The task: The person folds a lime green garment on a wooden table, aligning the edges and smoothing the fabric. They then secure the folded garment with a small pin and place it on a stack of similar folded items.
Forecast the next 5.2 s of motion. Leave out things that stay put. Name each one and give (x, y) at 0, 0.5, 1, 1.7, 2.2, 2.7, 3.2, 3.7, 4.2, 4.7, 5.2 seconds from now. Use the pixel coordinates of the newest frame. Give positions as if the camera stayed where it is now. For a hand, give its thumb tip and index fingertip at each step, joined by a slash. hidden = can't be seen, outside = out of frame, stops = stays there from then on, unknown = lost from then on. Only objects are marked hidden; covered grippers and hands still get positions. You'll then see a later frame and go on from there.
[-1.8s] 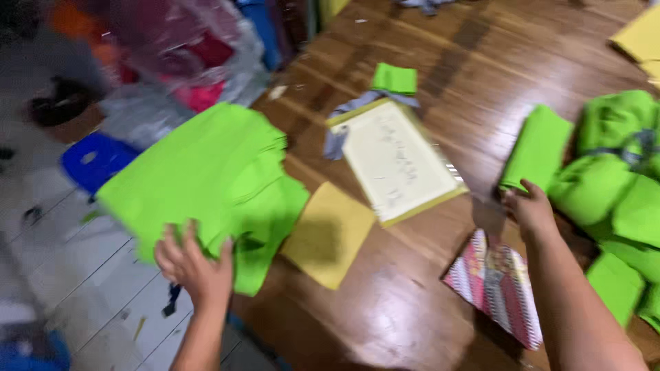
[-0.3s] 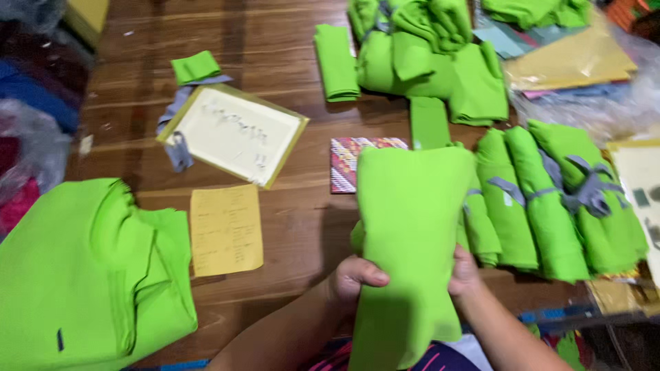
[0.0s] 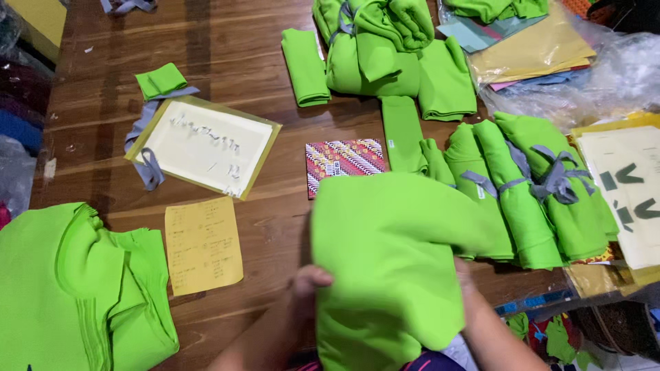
lime green garment: (392, 266) (354, 268) (343, 263) (346, 262) (347, 264) (341, 263) (339, 266) (339, 266) (338, 265) (340, 257) (339, 259)
left hand: (328, 283)/(363, 266) (298, 294)/(277, 262) (328, 276)/(325, 259) (362, 262)/(348, 252) (312, 245)/(319, 239) (297, 252)/(299, 249) (303, 255)/(306, 251) (298, 257)/(301, 251) (300, 266)/(297, 258) (339, 274)/(348, 275) (343, 278)/(345, 278)
right hand: (444, 257)/(421, 249) (415, 249)/(418, 238) (382, 258)/(395, 239) (384, 244)/(374, 241) (410, 275)/(426, 256) (393, 247)/(406, 227) (413, 250)/(410, 225) (391, 223)/(386, 216) (393, 211)/(393, 208) (347, 275)/(353, 275) (354, 270)/(355, 270)

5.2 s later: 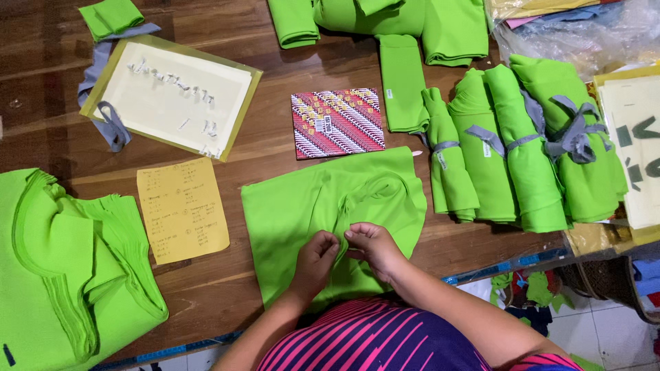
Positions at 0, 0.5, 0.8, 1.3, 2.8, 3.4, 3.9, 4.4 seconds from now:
left hand: (335, 246)/(337, 246) (340, 248)/(340, 249) (333, 243)/(332, 243) (347, 235)/(343, 232) (280, 220)/(291, 207) stops
right hand: (346, 236)/(347, 235) (343, 238)/(347, 235) (347, 234)/(351, 233) (345, 230)/(350, 229) (316, 128)/(314, 124) (313, 125)/(312, 124) (311, 135)/(309, 131) (314, 136)/(308, 129)

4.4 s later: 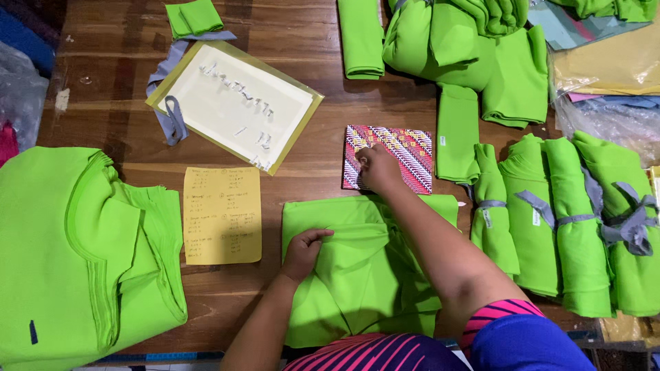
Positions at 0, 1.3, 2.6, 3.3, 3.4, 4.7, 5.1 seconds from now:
left hand: (317, 242)/(332, 231) (327, 249)/(333, 221) (324, 250)/(328, 224) (324, 249)/(328, 223) (324, 249)/(327, 223) (321, 253)/(325, 231) (307, 269)/(313, 246)
right hand: (364, 167)/(360, 160) (346, 244)/(347, 242) (355, 160)/(354, 159) (356, 160)/(354, 159) (355, 160)/(353, 158) (417, 261)/(422, 260) (425, 276)/(432, 281)

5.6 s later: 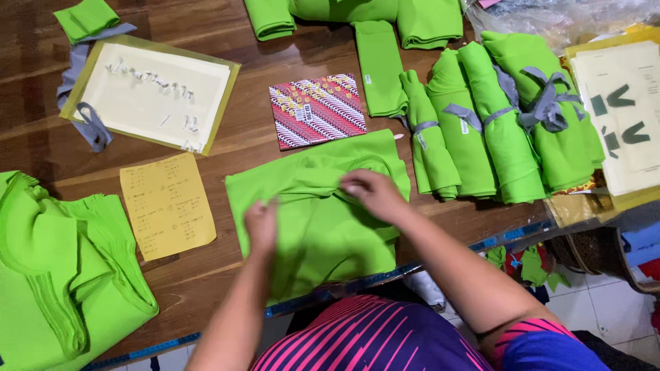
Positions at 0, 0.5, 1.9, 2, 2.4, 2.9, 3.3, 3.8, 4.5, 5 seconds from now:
lime green garment: (320, 214) (318, 212) (320, 212) (319, 214) (320, 216) (321, 217) (315, 202) (312, 195) (307, 189) (312, 194)
left hand: (277, 202)/(273, 216) (376, 248)/(366, 226) (264, 194)/(266, 191) (264, 194)/(266, 191) (258, 185)/(261, 180) (260, 181)/(262, 181) (294, 191)/(281, 173) (300, 205)/(280, 172) (299, 203)/(277, 169) (303, 213)/(270, 173)
right hand: (350, 192)/(343, 183) (370, 222)/(373, 219) (401, 240)/(399, 232) (391, 232)/(389, 222) (330, 189)/(329, 178) (308, 192)/(302, 177) (300, 194)/(291, 167) (311, 89)/(305, 86) (278, 63)/(275, 65) (291, 178)/(291, 179)

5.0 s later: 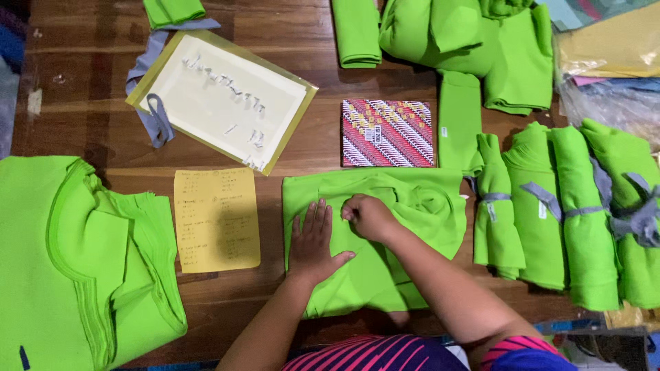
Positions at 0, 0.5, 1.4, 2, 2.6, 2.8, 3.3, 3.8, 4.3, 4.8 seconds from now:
left hand: (354, 260)/(329, 210) (355, 262)/(331, 211) (352, 260)/(341, 214) (355, 257)/(332, 209) (355, 261)/(328, 209) (356, 260)/(328, 208) (391, 289)/(399, 263) (392, 267)/(390, 268) (423, 265)/(428, 257) (411, 255)/(410, 251)
right hand: (345, 217)/(345, 218) (340, 215)/(341, 211) (371, 103)/(359, 109) (366, 115)/(365, 116) (376, 250)/(375, 247) (401, 234)/(397, 231) (438, 238)/(438, 241) (428, 279)/(434, 246) (438, 261)/(439, 233) (431, 258)/(440, 251)

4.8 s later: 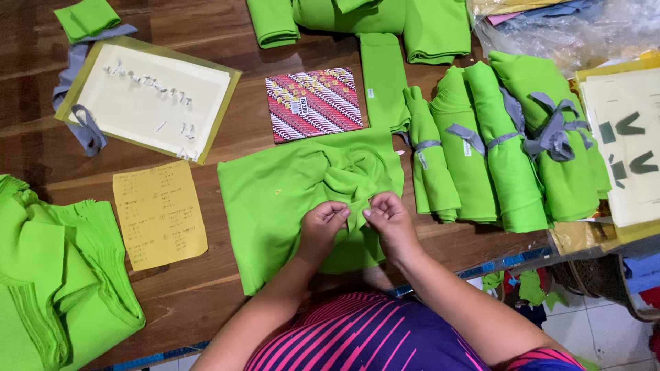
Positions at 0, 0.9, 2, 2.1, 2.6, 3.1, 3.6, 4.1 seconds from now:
left hand: (347, 213)/(347, 210) (356, 220)/(357, 213) (346, 208)/(350, 205) (350, 210)/(352, 206) (319, 189)/(318, 181) (247, 182)/(246, 176) (242, 189)/(242, 186) (332, 225)/(335, 228)
right hand: (363, 211)/(370, 203) (367, 220)/(365, 215) (373, 216)/(372, 213) (369, 217)/(369, 212) (381, 218)/(382, 202) (392, 235)/(382, 205) (355, 204)/(345, 185) (347, 192)/(347, 174)

